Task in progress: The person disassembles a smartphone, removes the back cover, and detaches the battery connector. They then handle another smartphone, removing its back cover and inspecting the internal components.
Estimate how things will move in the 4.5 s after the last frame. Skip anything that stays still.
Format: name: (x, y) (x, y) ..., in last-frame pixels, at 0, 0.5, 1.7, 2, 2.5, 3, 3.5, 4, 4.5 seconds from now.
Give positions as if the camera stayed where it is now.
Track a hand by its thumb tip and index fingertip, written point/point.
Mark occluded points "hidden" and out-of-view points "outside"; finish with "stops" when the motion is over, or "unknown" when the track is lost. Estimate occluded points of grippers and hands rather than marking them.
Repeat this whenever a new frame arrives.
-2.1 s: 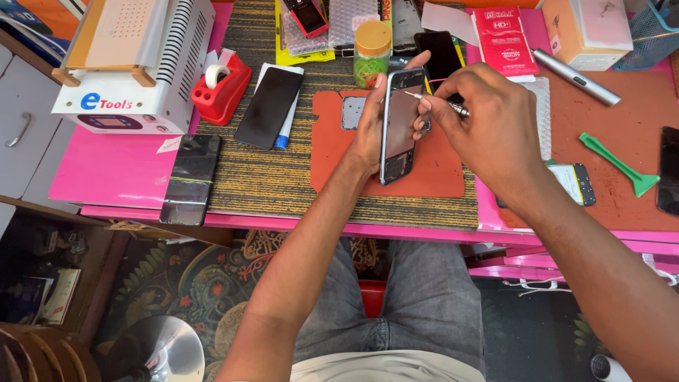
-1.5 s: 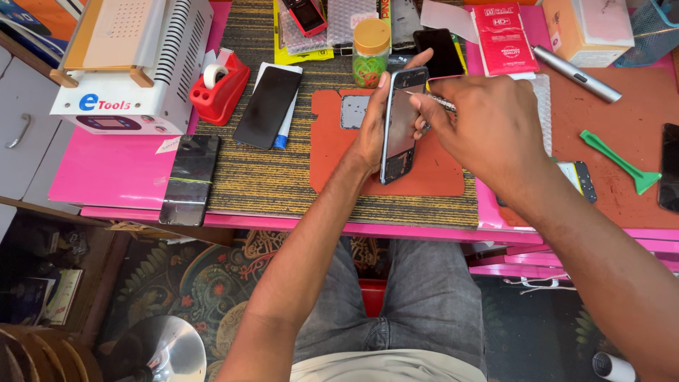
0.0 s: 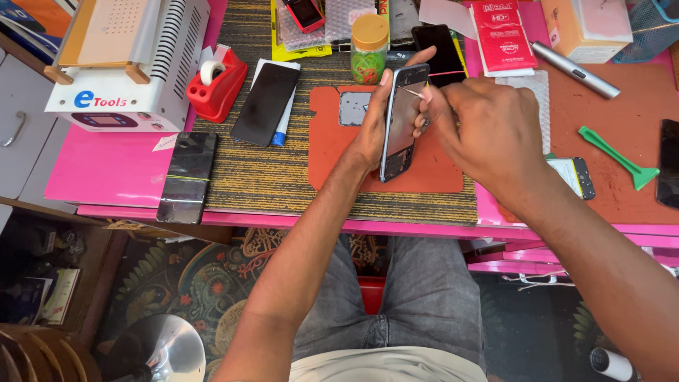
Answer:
thin silver screwdriver: (419, 94) (420, 98) (455, 105) (444, 111) (469, 134) hidden hidden hidden hidden
left hand: (385, 68)/(428, 48) (385, 70)/(428, 53) (391, 68)/(434, 51) (391, 68)/(436, 51) (376, 65)/(423, 50) (382, 66)/(431, 52) (397, 73)/(444, 54) (408, 73)/(445, 55) (412, 74)/(454, 58)
right hand: (422, 99)/(441, 99) (424, 100)/(438, 98) (439, 101)/(455, 99) (439, 117)/(453, 107) (471, 140)/(483, 129) (465, 118)/(475, 109) (421, 92)/(425, 81) (423, 98)/(429, 86) (428, 100)/(432, 92)

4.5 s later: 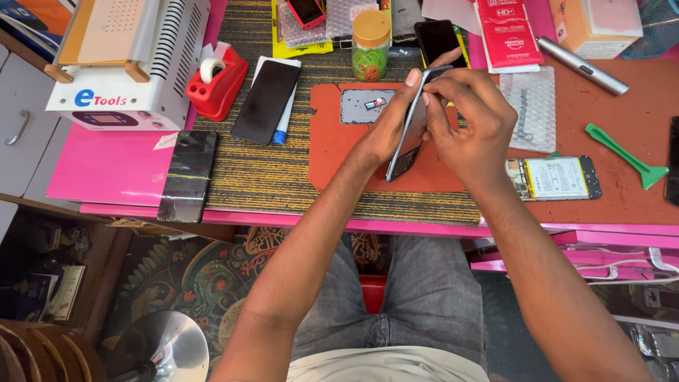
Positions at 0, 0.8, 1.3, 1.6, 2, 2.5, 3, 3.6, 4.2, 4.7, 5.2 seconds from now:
smartphone with black screen and white battery: (411, 124) (413, 124) (413, 125) (409, 128) (411, 129) (412, 129) (410, 128) (378, 127) (353, 109) (395, 96) (425, 114)
phone mid-frame with silver plate: (413, 125) (414, 127) (414, 127) (412, 129) (412, 131) (413, 131) (411, 130) (381, 128) (356, 110) hidden hidden
left hand: (413, 69)/(456, 52) (420, 71)/(458, 54) (417, 72)/(458, 55) (411, 77)/(451, 55) (413, 80)/(454, 58) (418, 79)/(458, 58) (424, 72)/(458, 67) (382, 60)/(425, 94) (334, 60)/(374, 66) (423, 96)/(404, 28) (446, 147)/(439, 61)
right hand: (429, 95)/(433, 87) (432, 98)/(434, 93) (429, 101)/(431, 91) (424, 100)/(426, 94) (428, 100)/(431, 99) (429, 96)/(439, 94) (435, 87)/(445, 85) (436, 96)/(446, 88) (410, 93)/(408, 85) (429, 72)/(423, 53) (453, 88)/(440, 72)

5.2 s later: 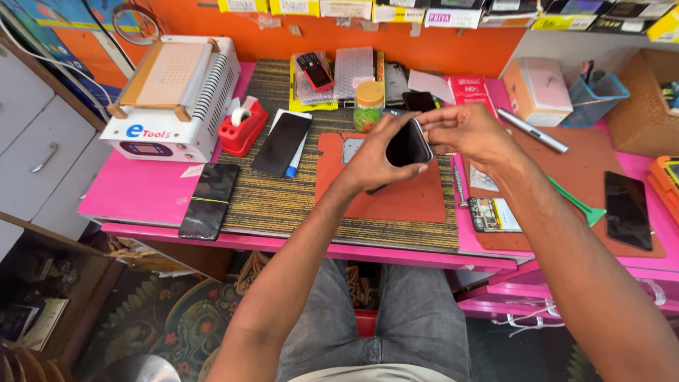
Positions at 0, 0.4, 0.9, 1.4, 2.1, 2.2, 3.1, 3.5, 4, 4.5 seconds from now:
smartphone with black screen and white battery: (406, 149) (412, 162) (408, 179) (391, 180) (391, 179) (390, 178) (390, 179) stops
left hand: (422, 172)/(415, 112) (416, 189)/(418, 116) (422, 206)/(435, 143) (375, 184)/(376, 167) (375, 182)/(370, 171) (374, 182)/(370, 171) (374, 184)/(363, 171) (374, 184)/(362, 172) (369, 184)/(360, 137) (367, 188)/(361, 157)
right hand: (426, 131)/(417, 120) (430, 143)/(420, 134) (443, 161)/(436, 156) (440, 173)/(420, 162) (405, 167)/(386, 160) (399, 167)/(380, 158) (392, 168)/(376, 164) (387, 167)/(373, 160) (359, 166)/(344, 159) (351, 167)/(339, 165)

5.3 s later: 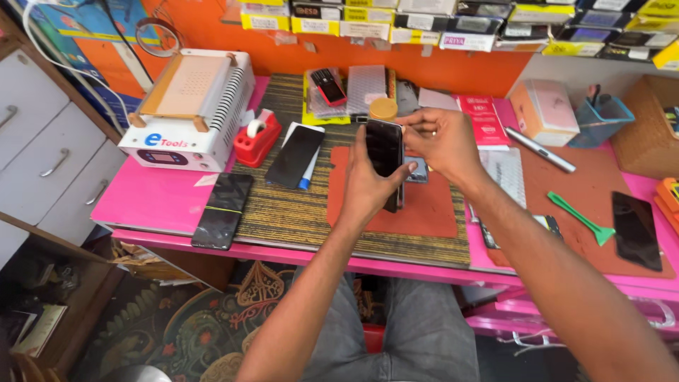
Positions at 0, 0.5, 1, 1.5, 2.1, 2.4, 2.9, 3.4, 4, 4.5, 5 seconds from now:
smartphone with black screen and white battery: (385, 159) (412, 160) (388, 165) (376, 169) (378, 163) (378, 170) (388, 183) (390, 185) (390, 189) (371, 183) (321, 176)
phone mid-frame with silver plate: hidden hidden (398, 164) (388, 159) (380, 159) (378, 165) (385, 174) (385, 174) (386, 177) (387, 166) (414, 186)
black motherboard cover with graphite flap: hidden hidden hidden hidden (365, 137) (369, 141) (384, 155) (387, 155) (385, 159) (364, 155) (307, 156)
left hand: (412, 168)/(360, 125) (432, 176)/(392, 124) (392, 156)/(377, 131) (369, 156)/(373, 141) (346, 151)/(379, 140) (341, 150)/(361, 129) (364, 158)/(376, 134) (368, 160)/(379, 141) (369, 160)/(384, 143) (353, 158)/(363, 139) (281, 163)/(292, 141)
right hand: (401, 133)/(398, 127) (438, 143)/(432, 131) (405, 177)/(400, 157) (402, 190)/(398, 176) (374, 198)/(405, 166) (368, 212)/(404, 175) (396, 187)/(404, 176) (388, 171)/(387, 163) (388, 170)/(393, 157) (384, 205)/(404, 174) (447, 195)/(436, 195)

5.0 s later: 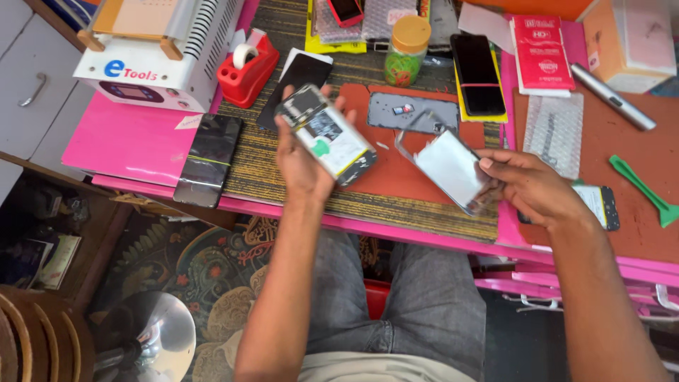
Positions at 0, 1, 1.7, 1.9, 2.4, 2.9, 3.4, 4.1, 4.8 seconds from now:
smartphone with black screen and white battery: (327, 135) (325, 146) (324, 146) (324, 147) (326, 145) (323, 146) (326, 146) (322, 143) (352, 130)
phone mid-frame with silver plate: (446, 161) (409, 180) (409, 180) (409, 180) (409, 180) (409, 180) (411, 193) (398, 145) hidden
grey-blue phone back cover: (413, 114) (413, 114) (413, 114) (373, 107) (387, 114) (405, 157) (411, 173) (404, 129) (405, 114)
black motherboard cover with graphite flap: (309, 109) (312, 119) (310, 119) (311, 120) (314, 118) (310, 119) (315, 118) (308, 116) (345, 99)
left hand: (275, 118)/(290, 88) (280, 117)/(305, 95) (277, 117)/(305, 96) (277, 117)/(307, 95) (275, 116)/(310, 94) (270, 118)/(307, 97) (275, 115)/(311, 94) (268, 116)/(303, 92) (309, 93)/(341, 65)
right hand: (485, 164)/(469, 162) (385, 152)/(392, 152) (416, 127)/(423, 103) (417, 149)/(417, 92) (425, 148)/(426, 95) (440, 193)/(437, 136) (436, 208)/(435, 155) (421, 162)/(424, 109) (413, 113)/(421, 87)

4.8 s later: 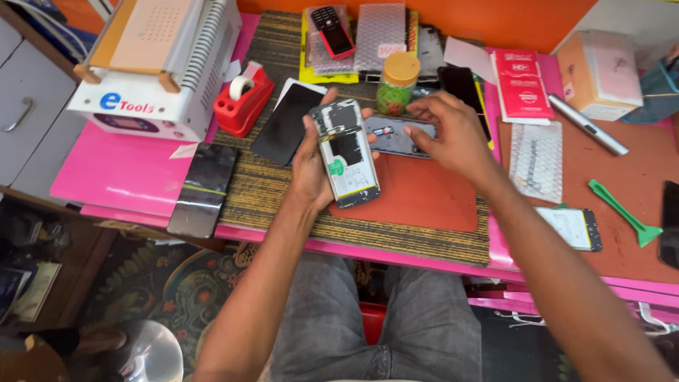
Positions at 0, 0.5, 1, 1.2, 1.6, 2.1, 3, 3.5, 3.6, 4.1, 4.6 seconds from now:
smartphone with black screen and white battery: (346, 153) (385, 145) (376, 150) (376, 151) (374, 149) (365, 143) (375, 150) (372, 149) (370, 149) (380, 142) (388, 152)
grey-blue phone back cover: (398, 137) (413, 137) stops
black motherboard cover with graphite flap: (338, 122) (390, 113) (383, 100) (400, 81) (455, 84) (410, 138) hidden hidden hidden hidden hidden
left hand: (303, 117)/(333, 89) (355, 94)/(397, 80) (349, 98)/(393, 89) (353, 98)/(401, 108) (343, 96)/(390, 86) (337, 112)/(372, 83) (359, 125)/(385, 125) (355, 126)/(384, 125) (356, 122)/(386, 122) (346, 93)/(398, 86) (372, 119)/(396, 96)
right hand: (406, 135)/(413, 109) (385, 155)/(398, 123) (394, 104)/(403, 100) (405, 83)/(413, 81) (464, 91)/(473, 86) (413, 145)/(417, 136) (386, 132)/(386, 124) (380, 131)/(386, 124) (380, 133)/(385, 123) (371, 170)/(376, 149) (379, 174)/(389, 167)

